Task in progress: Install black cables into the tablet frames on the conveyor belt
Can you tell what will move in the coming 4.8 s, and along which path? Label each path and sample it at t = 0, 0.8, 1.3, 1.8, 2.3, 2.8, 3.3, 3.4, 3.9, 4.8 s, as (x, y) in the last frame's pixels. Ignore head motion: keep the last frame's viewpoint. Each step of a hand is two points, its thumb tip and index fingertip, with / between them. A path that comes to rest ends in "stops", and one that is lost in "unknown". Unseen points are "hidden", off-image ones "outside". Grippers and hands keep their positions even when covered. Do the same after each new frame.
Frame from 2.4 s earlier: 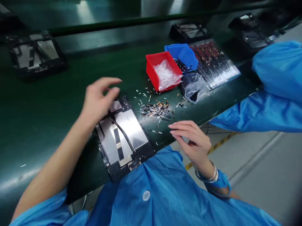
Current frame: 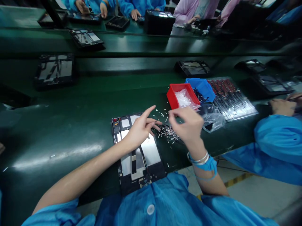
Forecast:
open black tablet frame: (138, 153) (138, 153) (138, 153) (138, 153) (138, 153) (138, 153) (138, 153) (138, 153) (127, 132) (123, 84)
thin black cable: (166, 121) (122, 148) (119, 150) (119, 146) (121, 146) (121, 146) (121, 146) (121, 146) (116, 122) hidden
left hand: (154, 123)/(155, 106) (100, 151)/(101, 135) (111, 167)/(116, 156) (119, 167)/(119, 150) (121, 167)/(121, 151) (121, 167)/(122, 150) (115, 169)/(115, 150) (112, 169)/(112, 151) (102, 159)/(105, 136) (169, 152)/(176, 141)
right hand: (174, 111)/(170, 113) (124, 140)/(125, 139) (120, 140)/(120, 137) (121, 138)/(123, 137) (121, 137)/(123, 137) (126, 132)/(122, 128) (141, 141)/(136, 133) (149, 145)/(148, 138) (168, 147)/(162, 145) (185, 143)/(182, 146)

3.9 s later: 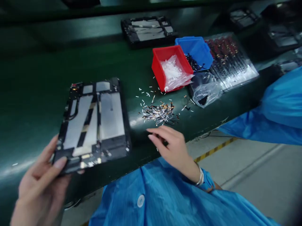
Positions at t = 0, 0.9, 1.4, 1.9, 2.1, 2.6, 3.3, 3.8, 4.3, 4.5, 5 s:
open black tablet frame: (93, 124) outside stops
thin black cable: hidden hidden (172, 123) (179, 121) (183, 120) (184, 122) (155, 107) (139, 102) (143, 92) (139, 98) (132, 98)
left hand: (67, 162)/(59, 136) (156, 137)/(164, 123) (157, 141)/(165, 126) (157, 144)/(165, 127) (157, 144)/(165, 127) (158, 143)/(164, 122) (142, 100)/(151, 115) (140, 102)/(145, 109) (134, 101)/(145, 98) (134, 102)/(144, 98) (132, 98)/(139, 101)
right hand: (151, 133)/(146, 131) (174, 124)/(172, 127) (181, 124)/(179, 127) (192, 124)/(188, 126) (193, 122)/(190, 124) (198, 126)/(194, 128) (168, 106)/(160, 112) (143, 99)/(139, 101) (148, 84)/(144, 90) (138, 92)/(137, 98) (138, 91)/(134, 92)

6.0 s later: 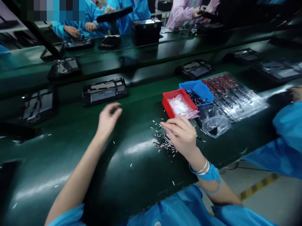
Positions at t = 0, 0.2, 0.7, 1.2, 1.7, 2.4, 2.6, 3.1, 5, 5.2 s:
open black tablet frame: (105, 92) (105, 90) (110, 90) (127, 159) (135, 159) (135, 159) (135, 159) (135, 159) hidden (106, 96)
thin black cable: (159, 129) (168, 127) (173, 126) (142, 156) (111, 166) (113, 163) (114, 163) (115, 160) hidden hidden
left hand: (121, 109)/(119, 107) (99, 92)/(94, 87) (92, 92)/(94, 101) (140, 211)/(143, 199) (98, 195)/(100, 183) (116, 192)/(113, 170) (117, 190)/(115, 168) (117, 190)/(117, 168) unknown
right hand: (164, 125)/(159, 125) (173, 120)/(169, 119) (180, 115)/(178, 118) (144, 144)/(149, 141) (108, 158)/(111, 154) (113, 153)/(114, 153) (113, 153)/(114, 152) (115, 152)/(116, 151) (192, 156)/(190, 157) (183, 156)/(183, 157)

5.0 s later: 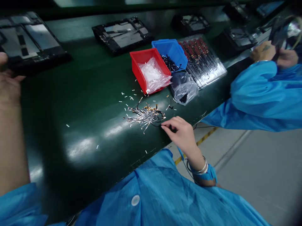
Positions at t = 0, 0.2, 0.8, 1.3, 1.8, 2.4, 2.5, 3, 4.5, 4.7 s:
open black tablet frame: (123, 35) (123, 35) (123, 35) (123, 35) (123, 35) (123, 35) (123, 35) (123, 35) (65, 40) (70, 41)
thin black cable: (158, 124) (156, 123) (158, 121) (157, 126) (151, 133) (130, 109) (126, 110) (139, 90) (132, 87) (134, 88)
right hand: (164, 124)/(161, 126) (155, 126)/(155, 127) (162, 127)/(160, 130) (163, 129)/(161, 135) (159, 134)/(157, 140) (139, 108)/(133, 108) (129, 109)/(126, 109) (144, 72)/(140, 72) (138, 80)/(128, 81) (138, 80)/(131, 81)

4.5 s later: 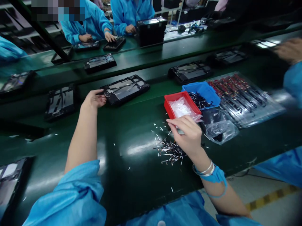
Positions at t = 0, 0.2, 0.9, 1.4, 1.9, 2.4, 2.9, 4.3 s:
open black tablet frame: (126, 89) (129, 89) (134, 162) stops
thin black cable: (166, 127) (168, 128) (124, 167) (118, 169) (119, 168) (119, 167) (120, 166) (120, 161)
left hand: (108, 84)/(110, 89) (111, 90)/(113, 93) outside (112, 195)/(113, 179) (114, 191)/(115, 177) (112, 191)/(115, 178) (115, 191)/(116, 176) (123, 191)/(123, 168)
right hand: (171, 122)/(164, 122) (172, 122)/(166, 123) (119, 161)/(127, 153) (113, 162)/(115, 158) (113, 159)/(118, 158) (112, 159)/(118, 157) (112, 160)/(118, 157) (117, 155)/(118, 156)

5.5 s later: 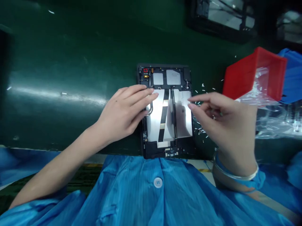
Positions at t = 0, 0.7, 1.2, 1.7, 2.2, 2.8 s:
thin black cable: (151, 109) (150, 107) (150, 107) (148, 106) (147, 106) (145, 107)
left hand: (147, 109)/(159, 96) (141, 134)/(139, 112) (138, 134)/(138, 115) (138, 140)/(138, 124) stops
right hand: (191, 105)/(189, 104) (184, 124)/(191, 135) (185, 124)/(190, 130) (151, 118)/(140, 113) (149, 119)/(143, 115) (146, 117)/(142, 117)

